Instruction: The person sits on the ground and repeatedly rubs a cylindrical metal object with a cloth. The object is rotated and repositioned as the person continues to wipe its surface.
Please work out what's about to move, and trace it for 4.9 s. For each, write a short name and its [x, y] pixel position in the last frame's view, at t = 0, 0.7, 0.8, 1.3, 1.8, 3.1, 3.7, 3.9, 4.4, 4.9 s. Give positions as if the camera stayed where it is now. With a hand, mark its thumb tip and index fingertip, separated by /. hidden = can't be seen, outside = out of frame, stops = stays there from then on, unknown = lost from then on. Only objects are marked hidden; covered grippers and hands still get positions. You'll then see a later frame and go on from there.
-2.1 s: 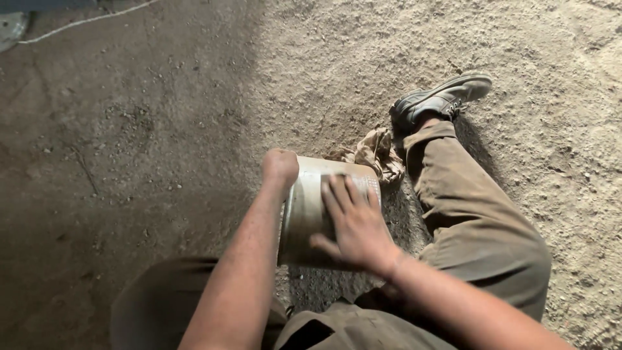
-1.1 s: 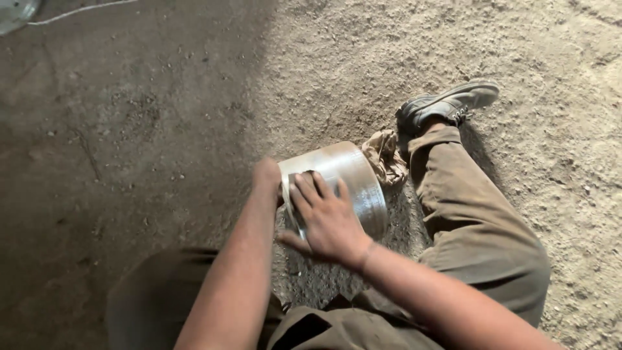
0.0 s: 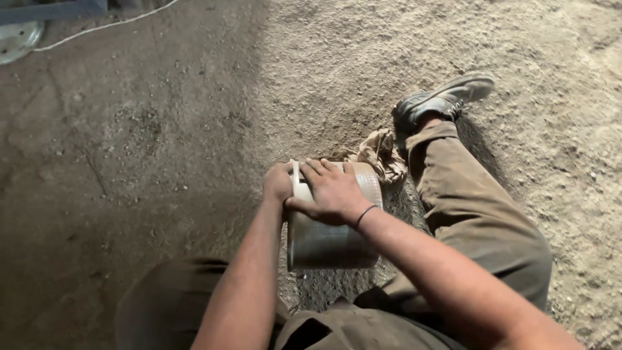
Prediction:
small brown abrasive cloth piece: [312, 174] [359, 174] [377, 171] [340, 183] [392, 177] [372, 183] [369, 188] hidden hidden hidden
left hand: [294, 167]/[297, 169] [293, 158]/[289, 169] [293, 155]/[291, 166] [290, 150]/[292, 160] [299, 155]/[293, 166] [299, 165]/[296, 168] [301, 165]/[299, 168] [298, 165]/[298, 167] [294, 162]/[292, 163] [296, 159]/[292, 161]
right hand: [289, 207]/[304, 164] [351, 175]/[354, 165] [377, 153]/[373, 154] [323, 217]/[335, 178] [408, 158]/[394, 167] [357, 194]/[357, 181] [356, 198]/[357, 186] [354, 175]/[355, 168] [354, 179]/[357, 170] [352, 189]/[358, 179]

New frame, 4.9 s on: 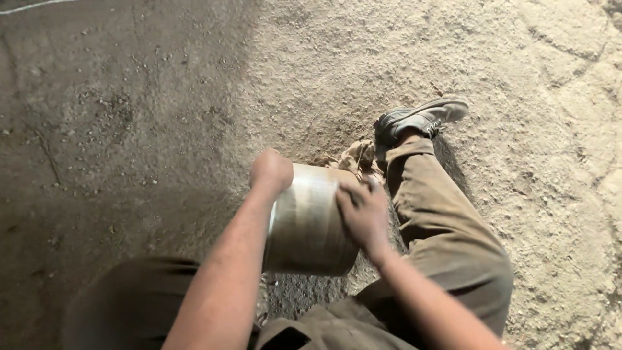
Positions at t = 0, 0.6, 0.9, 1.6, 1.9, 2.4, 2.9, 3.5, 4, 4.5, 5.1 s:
small brown abrasive cloth piece: hidden [360, 212] [356, 215] [347, 221] [342, 205] [342, 198] [341, 199] [352, 227] [328, 171] [339, 190] [334, 182]
left hand: [284, 162]/[279, 164] [287, 166]/[284, 166] [281, 168]/[279, 159] [281, 168]/[277, 164] [285, 161]/[279, 165] [287, 162]/[280, 166] [290, 162]/[282, 166] [287, 165]/[281, 169] [262, 178]/[264, 186] [274, 173]/[268, 173] [284, 168]/[281, 166]
right hand: [340, 196]/[345, 187] [339, 224]/[343, 215] [336, 180]/[342, 178] [323, 263]/[343, 214] [316, 240]/[339, 192] [316, 237]/[339, 186] [317, 241]/[339, 188] [329, 277]/[348, 219] [303, 212]/[326, 161] [314, 232]/[335, 180] [311, 213]/[329, 170]

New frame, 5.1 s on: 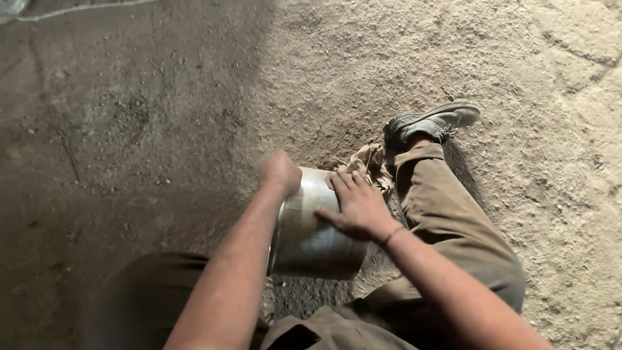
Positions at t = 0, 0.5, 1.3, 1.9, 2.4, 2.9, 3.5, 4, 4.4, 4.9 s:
cylindrical metal pot: [320, 223] [317, 222] [318, 221] [317, 221] [316, 220] [320, 204] stops
small brown abrasive cloth piece: [338, 183] [339, 182] [354, 230] [348, 215] [351, 221] [344, 209] [346, 215] [341, 221] [329, 172] [310, 173]
left hand: [289, 169]/[286, 167] [288, 167]/[285, 164] [288, 165]/[283, 161] [289, 166]/[287, 160] [285, 164]/[281, 163] [270, 165]/[269, 173] [274, 187]/[272, 181] [282, 156]/[276, 159] [272, 158]/[270, 163] [271, 159]/[272, 163]
right hand: [315, 213]/[333, 171] [314, 212]/[334, 170] [326, 284]/[345, 224] [321, 265]/[346, 207] [324, 267]/[346, 211] [318, 258]/[335, 201] [316, 262]/[332, 206] [314, 265]/[334, 209] [301, 206]/[323, 163] [285, 208]/[305, 162]

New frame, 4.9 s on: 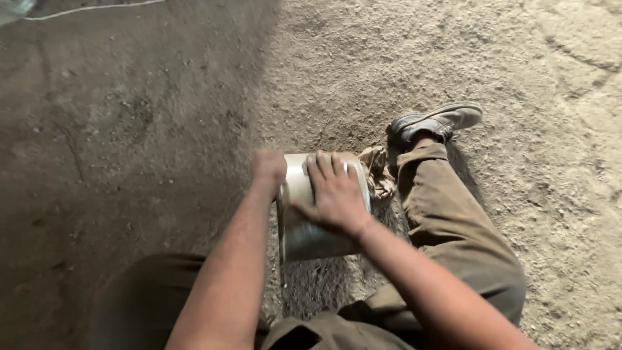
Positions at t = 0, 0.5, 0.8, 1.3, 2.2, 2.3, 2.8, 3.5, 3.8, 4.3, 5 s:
small brown abrasive cloth piece: [317, 170] [306, 170] [308, 201] [308, 198] [310, 208] [308, 184] [312, 175] [321, 193] [315, 175] [317, 183] [316, 175]
right hand: [291, 203]/[313, 159] [282, 211]/[302, 160] [282, 250]/[302, 187] [283, 246]/[301, 188] [285, 260]/[302, 200] [280, 224]/[302, 173] [286, 210]/[308, 163] [296, 234]/[321, 184] [286, 209]/[314, 164] [292, 219]/[317, 174] [290, 209]/[314, 162]

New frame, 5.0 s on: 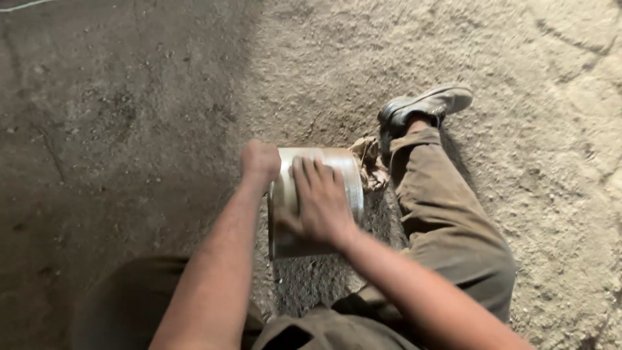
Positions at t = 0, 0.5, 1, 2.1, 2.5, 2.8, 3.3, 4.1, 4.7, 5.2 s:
small brown abrasive cloth piece: [304, 172] [311, 163] [310, 158] [326, 159] [327, 158] [348, 204] [359, 209] [341, 155] [337, 148] [348, 184]
left hand: [270, 149]/[266, 152] [270, 148]/[267, 153] [270, 149]/[265, 152] [270, 150]/[265, 154] [269, 152]/[265, 150] [271, 153]/[263, 156] [276, 155]/[266, 157] [276, 151]/[268, 150] [274, 148]/[276, 150] [281, 147]/[279, 154]
right hand: [279, 208]/[301, 159] [286, 198]/[309, 154] [287, 189]/[306, 148] [304, 191]/[323, 149] [305, 185]/[325, 149] [320, 250]/[341, 196] [333, 255]/[353, 201] [317, 185]/[334, 148] [313, 179]/[331, 140] [322, 235]/[344, 183]

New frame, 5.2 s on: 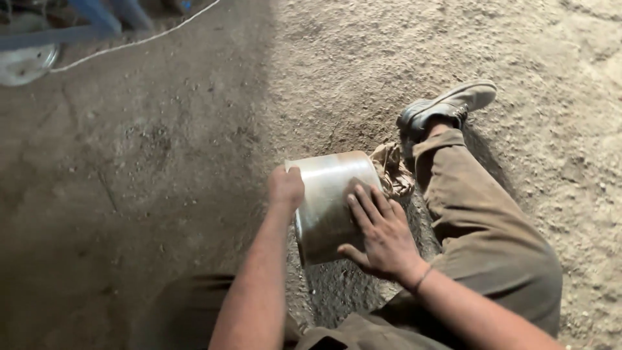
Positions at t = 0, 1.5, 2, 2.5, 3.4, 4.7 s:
small brown abrasive cloth piece: [359, 194] [352, 203] [349, 197] [353, 202] [340, 187] [311, 186]
right hand: [339, 247]/[354, 194] [328, 244]/[347, 194] [325, 239]/[345, 190] [328, 245]/[347, 193] [315, 219]/[332, 173] [292, 220]/[305, 176]

